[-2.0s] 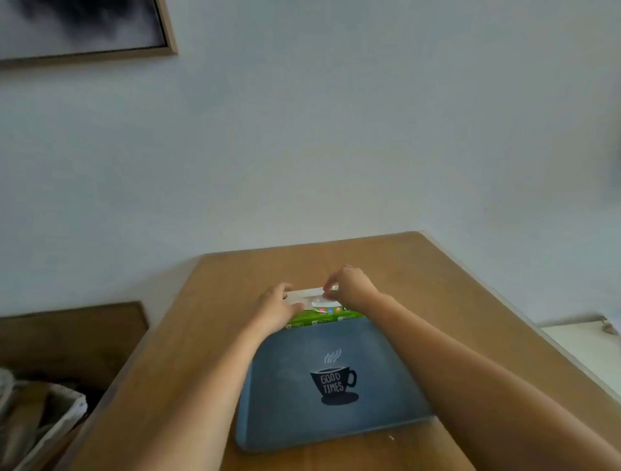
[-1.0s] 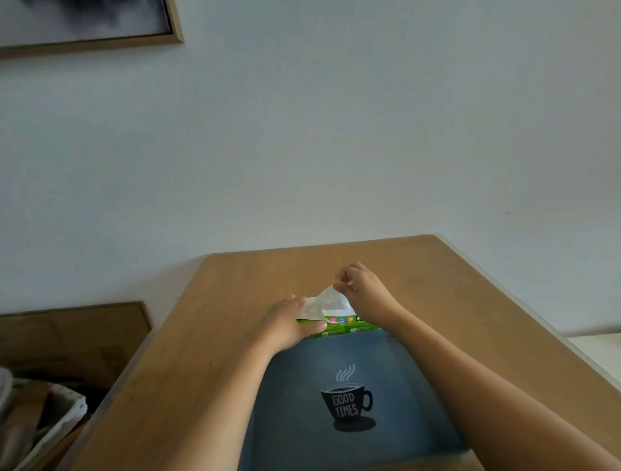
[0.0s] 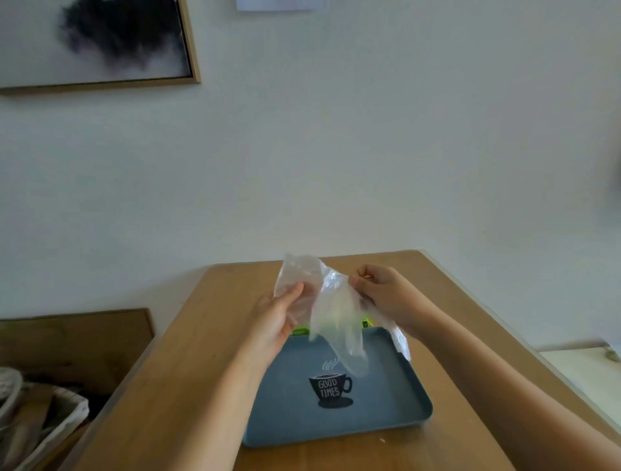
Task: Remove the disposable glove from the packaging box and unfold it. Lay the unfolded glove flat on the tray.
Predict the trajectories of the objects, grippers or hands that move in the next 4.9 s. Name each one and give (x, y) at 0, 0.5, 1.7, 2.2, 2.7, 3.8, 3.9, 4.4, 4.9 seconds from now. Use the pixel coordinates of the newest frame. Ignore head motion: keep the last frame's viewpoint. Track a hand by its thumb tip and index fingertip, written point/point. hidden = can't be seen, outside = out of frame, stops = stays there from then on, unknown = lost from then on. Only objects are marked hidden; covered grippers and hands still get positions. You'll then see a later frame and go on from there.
clear disposable plastic glove: (335, 306) (318, 358) (325, 391) (349, 391) (333, 389) (325, 387) stops
left hand: (306, 285)/(314, 287) (336, 314)/(321, 317) (293, 329)/(289, 324) (348, 397)/(338, 351) (315, 405)/(302, 348) (314, 321)/(300, 295) stops
right hand: (350, 276)/(353, 292) (325, 305)/(322, 282) (365, 366)/(377, 374) (345, 372)/(339, 331) (376, 406)/(354, 354) (315, 312)/(318, 311) (317, 310)/(321, 309) (319, 307)/(320, 306) (324, 294)/(325, 295)

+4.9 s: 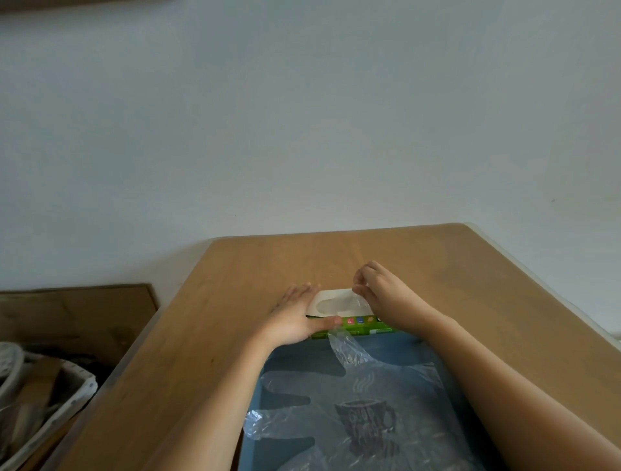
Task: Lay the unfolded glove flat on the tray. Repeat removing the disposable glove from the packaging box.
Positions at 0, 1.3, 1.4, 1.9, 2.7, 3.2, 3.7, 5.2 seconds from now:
clear disposable plastic glove: hidden (369, 318) (378, 353) (372, 390) (324, 388) (358, 403) (375, 401) (376, 413)
left hand: (340, 318)/(320, 281) (353, 278)/(357, 284) (372, 299)/(371, 304) (379, 410)/(367, 387) (292, 372)/(290, 377) (360, 340)/(353, 345) (386, 437)/(360, 362) (321, 318)/(307, 285)
right hand: (353, 283)/(353, 285) (428, 319)/(417, 342) (442, 304)/(425, 327) (386, 314)/(400, 331) (395, 364)/(403, 386) (431, 373)/(417, 372) (416, 361)/(431, 358) (341, 304)/(340, 303)

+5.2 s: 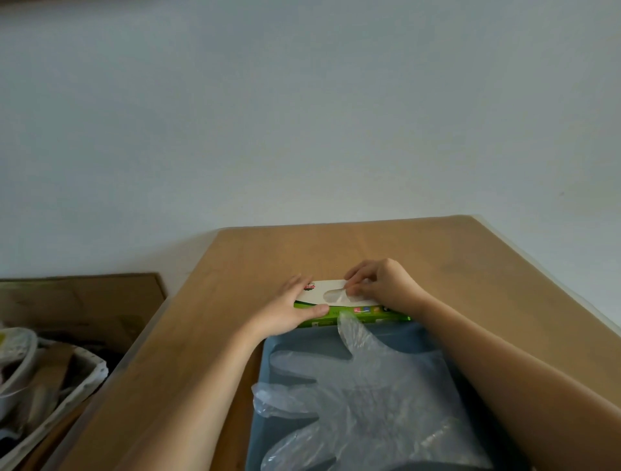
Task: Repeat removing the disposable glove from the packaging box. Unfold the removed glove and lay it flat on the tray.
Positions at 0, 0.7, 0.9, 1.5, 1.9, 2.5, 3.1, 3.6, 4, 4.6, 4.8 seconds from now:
clear disposable plastic glove: hidden (356, 285) (354, 291) (348, 281) (386, 221) (374, 302) (378, 353) (364, 332) (356, 352) (367, 387) (388, 391)
left hand: (328, 306)/(313, 274) (328, 306)/(311, 273) (328, 308)/(311, 274) (331, 309)/(311, 273) (333, 289)/(315, 266) (375, 248)/(380, 263) (425, 300)/(417, 303) (334, 405)/(339, 376) (305, 339)/(304, 345) (330, 331)/(326, 327) (395, 401)/(386, 364)
right hand: (347, 293)/(346, 292) (344, 274)/(345, 263) (345, 266)/(349, 268) (343, 260)/(344, 265) (416, 175)/(406, 177) (441, 260)/(421, 255) (401, 338)/(402, 288) (410, 274)/(410, 285) (413, 323)/(411, 336) (436, 374)/(440, 386) (439, 381)/(441, 390)

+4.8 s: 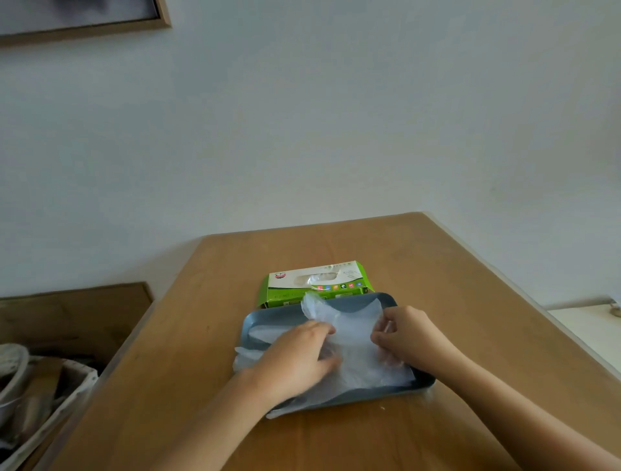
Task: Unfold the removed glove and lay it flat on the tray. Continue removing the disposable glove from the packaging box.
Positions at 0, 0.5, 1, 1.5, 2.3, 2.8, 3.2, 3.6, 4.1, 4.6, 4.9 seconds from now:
clear disposable plastic glove: (344, 350) (327, 356) (333, 364) (333, 364) (333, 364) (333, 364) (333, 364) (333, 364) (333, 364) (333, 364) hidden
clear disposable plastic glove: hidden hidden hidden hidden (327, 244) (333, 253) (324, 283) (332, 310) (328, 324) (308, 316) (321, 345)
left hand: (343, 347)/(338, 325) (333, 376)/(315, 320) (301, 291)/(289, 270) (302, 290)/(289, 268) (302, 291)/(288, 268) (313, 235)/(327, 245) (303, 247)/(303, 252) (318, 269)/(318, 271) (303, 325)/(313, 323) (275, 296)/(275, 303) (282, 337)/(279, 336)
right hand: (377, 332)/(378, 337) (349, 388)/(335, 327) (334, 283)/(329, 275) (314, 281)/(313, 282) (349, 225)/(344, 234) (341, 219)/(331, 230) (361, 223)/(344, 252) (327, 256)/(328, 225) (331, 255)/(336, 274) (347, 277)/(354, 291) (362, 328)/(364, 336)

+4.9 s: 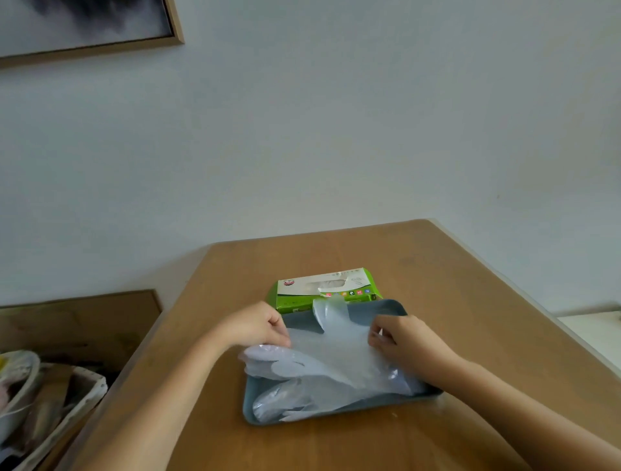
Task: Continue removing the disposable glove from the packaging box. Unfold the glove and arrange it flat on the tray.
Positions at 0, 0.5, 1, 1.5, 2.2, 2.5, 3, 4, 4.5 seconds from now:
clear disposable plastic glove: (332, 352) (353, 360) (352, 359) (339, 364) stops
clear disposable plastic glove: hidden hidden hidden hidden hidden hidden hidden (332, 279) (341, 239)
left hand: (293, 343)/(290, 342) (352, 361)/(352, 326) (354, 369)/(342, 361) (346, 371)/(332, 329) (306, 320)/(294, 295) (297, 280)/(292, 270) (310, 298)/(300, 276) (313, 299)/(300, 278) (300, 251)/(315, 254)
right hand: (372, 334)/(374, 342) (370, 326)/(369, 330) (341, 326)/(343, 329) (347, 375)/(329, 345) (363, 319)/(358, 307) (344, 281)/(331, 276) (318, 288)/(318, 289) (327, 260)/(324, 262) (348, 227)/(341, 231)

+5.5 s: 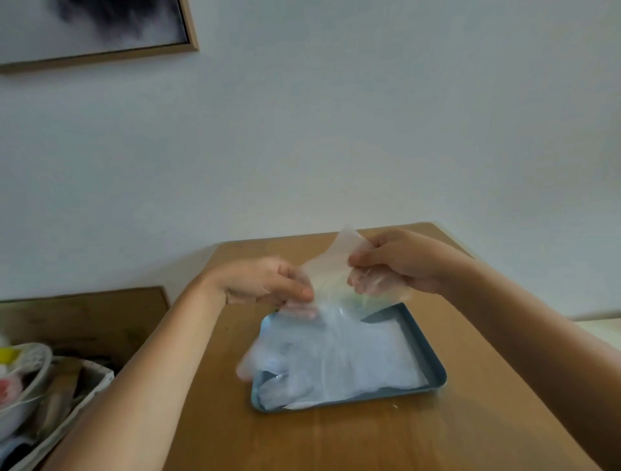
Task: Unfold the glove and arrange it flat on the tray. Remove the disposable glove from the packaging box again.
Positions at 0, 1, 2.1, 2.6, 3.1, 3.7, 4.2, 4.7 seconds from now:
clear disposable plastic glove: (330, 301) (341, 351) (345, 357) (337, 359) stops
left hand: (314, 300)/(315, 304) (313, 298)/(310, 296) (325, 400)/(322, 324) (311, 283)/(301, 267) (316, 298)/(308, 275) stops
right hand: (348, 261)/(348, 272) (386, 337)/(388, 343) (392, 386)/(363, 331) (334, 276)/(320, 276) (324, 283)/(322, 284) (311, 288)/(308, 291) (316, 286)/(313, 285) (312, 288)/(314, 290)

